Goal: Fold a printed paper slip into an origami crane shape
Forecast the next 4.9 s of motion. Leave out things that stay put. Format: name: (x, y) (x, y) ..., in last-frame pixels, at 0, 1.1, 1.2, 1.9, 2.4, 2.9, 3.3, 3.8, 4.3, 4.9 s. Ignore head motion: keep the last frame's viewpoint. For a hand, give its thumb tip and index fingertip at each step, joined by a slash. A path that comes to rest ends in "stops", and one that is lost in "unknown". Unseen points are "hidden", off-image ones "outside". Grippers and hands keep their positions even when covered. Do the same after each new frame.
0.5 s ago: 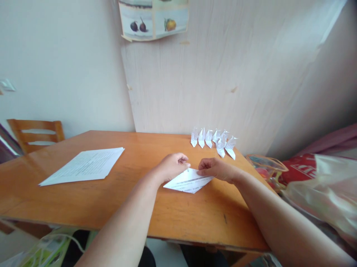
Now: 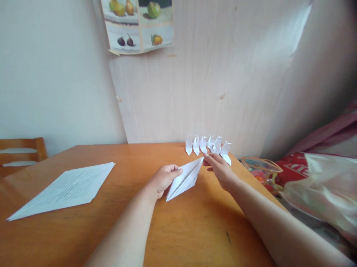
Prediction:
folded printed paper slip: (186, 178) (191, 175) (193, 176) (197, 179) (198, 181) (188, 169) (188, 174) (187, 174) (187, 171) (181, 167)
left hand: (187, 171)/(183, 175) (195, 172)/(197, 171) (197, 173)/(198, 173) (201, 177)/(201, 180) (202, 179)/(204, 181) (190, 167)/(193, 167) (191, 168)/(194, 167) (190, 168)/(192, 167) (189, 167)/(189, 166) (183, 164)/(182, 166)
right hand: (203, 156)/(202, 161) (194, 167)/(193, 170) (195, 166)/(192, 169) (206, 155)/(207, 161) (209, 154)/(208, 158) (195, 163)/(194, 174) (192, 168)/(194, 180) (194, 165)/(197, 175) (188, 174)/(185, 180) (183, 181)/(185, 190)

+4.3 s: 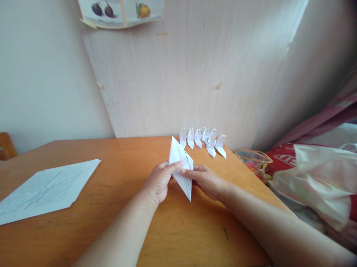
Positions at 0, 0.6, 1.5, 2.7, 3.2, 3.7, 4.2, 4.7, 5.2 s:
folded printed paper slip: (181, 167) (175, 162) (167, 157) (179, 162) (180, 161) (179, 164) (175, 175) (177, 169) (180, 170)
left hand: (183, 162)/(184, 161) (177, 159)/(175, 161) (169, 155)/(168, 155) (181, 160)/(182, 161) (180, 160)/(182, 162) (173, 157)/(174, 160) (159, 152)/(158, 153) (161, 150)/(166, 156) (184, 163)/(184, 162)
right hand: (182, 171)/(179, 176) (177, 178)/(180, 188) (176, 178)/(180, 191) (184, 165)/(189, 176) (179, 174)/(182, 181) (179, 178)/(183, 184) (177, 189)/(183, 192) (179, 183)/(182, 187) (184, 165)/(186, 178)

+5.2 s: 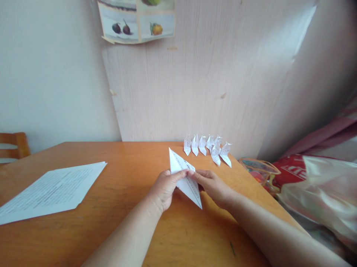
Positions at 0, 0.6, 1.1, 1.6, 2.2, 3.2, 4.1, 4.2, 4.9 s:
folded printed paper slip: (185, 177) (181, 173) (170, 165) (165, 164) (182, 157) (181, 166) (188, 173) (188, 173) (172, 164)
left hand: (190, 170)/(189, 169) (186, 168)/(185, 169) (176, 161)/(173, 160) (170, 159)/(165, 159) (165, 153)/(175, 162) (181, 164)/(179, 163) (189, 170)/(189, 170) (190, 171)/(189, 170) (173, 161)/(170, 160)
right hand: (190, 172)/(191, 185) (185, 181)/(188, 193) (185, 182)/(189, 195) (190, 176)/(192, 178) (194, 170)/(189, 173) (190, 173)/(187, 181) (189, 176)/(184, 180) (188, 177)/(184, 181) (186, 182)/(189, 189)

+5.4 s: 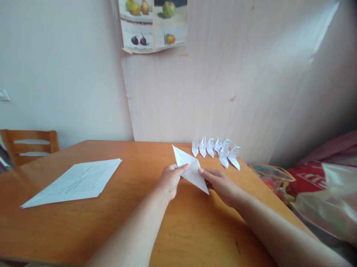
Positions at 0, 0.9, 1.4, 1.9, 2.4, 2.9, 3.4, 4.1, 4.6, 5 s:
folded printed paper slip: (190, 169) (193, 179) (192, 181) (189, 185) (193, 176) (193, 177) (190, 182) (192, 177) (195, 178) (195, 179)
left hand: (191, 165)/(190, 165) (181, 157)/(182, 159) (178, 156)/(179, 155) (165, 152)/(168, 152) (193, 165)/(194, 166) (194, 166)/(193, 166) (181, 156)/(180, 157) (190, 164)/(190, 164) stops
right hand: (199, 171)/(197, 180) (193, 186)/(195, 193) (193, 187)/(194, 194) (191, 192)/(193, 199) (193, 183)/(195, 192) (193, 180)/(193, 187) (192, 185)/(192, 193) (195, 179)/(192, 183) (202, 169)/(203, 179) (202, 169)/(203, 179)

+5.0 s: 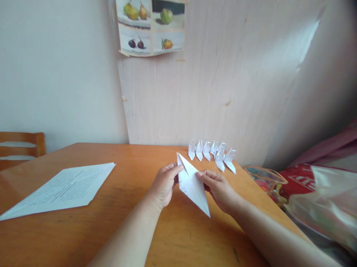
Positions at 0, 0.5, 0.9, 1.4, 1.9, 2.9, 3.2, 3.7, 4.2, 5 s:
folded printed paper slip: (192, 184) (193, 186) (194, 186) (196, 190) (201, 193) (200, 196) (197, 172) (194, 181) (200, 194) (199, 201)
left hand: (185, 167)/(185, 170) (183, 167)/(183, 169) (183, 166)/(182, 168) (187, 168)/(187, 171) (191, 172)/(193, 174) (186, 165)/(184, 170) (187, 164)/(182, 169) (190, 168)/(187, 172) (190, 168)/(189, 173) (189, 170)/(188, 176)
right hand: (199, 174)/(200, 184) (200, 173)/(202, 184) (199, 173)/(202, 184) (201, 173)/(201, 182) (199, 179)/(197, 183) (196, 182)/(196, 183) (203, 178)/(201, 178) (192, 191)/(190, 180) (200, 173)/(196, 176) (198, 178)/(199, 184)

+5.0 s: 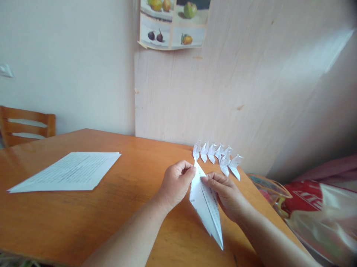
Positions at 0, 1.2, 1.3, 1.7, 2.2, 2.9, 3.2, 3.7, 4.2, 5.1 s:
folded printed paper slip: (205, 202) (205, 207) (200, 207) (203, 210) (202, 217) (199, 217) (198, 216) (196, 216) (197, 217) (200, 216)
left hand: (197, 169)/(195, 175) (194, 170)/(192, 175) (195, 173)/(192, 177) (201, 175)/(198, 180) (206, 179)/(204, 185) (205, 179)/(203, 187) (205, 178)/(204, 186) (207, 179)/(203, 186) (208, 179)/(203, 183) (205, 186)/(202, 184)
right hand: (205, 178)/(205, 185) (204, 179)/(202, 180) (200, 182)/(199, 182) (206, 176)/(205, 177) (209, 177)/(209, 179) (208, 179)/(208, 181) (208, 179)/(208, 181) (207, 180)/(209, 182) (208, 178)/(210, 183) (209, 174)/(211, 180)

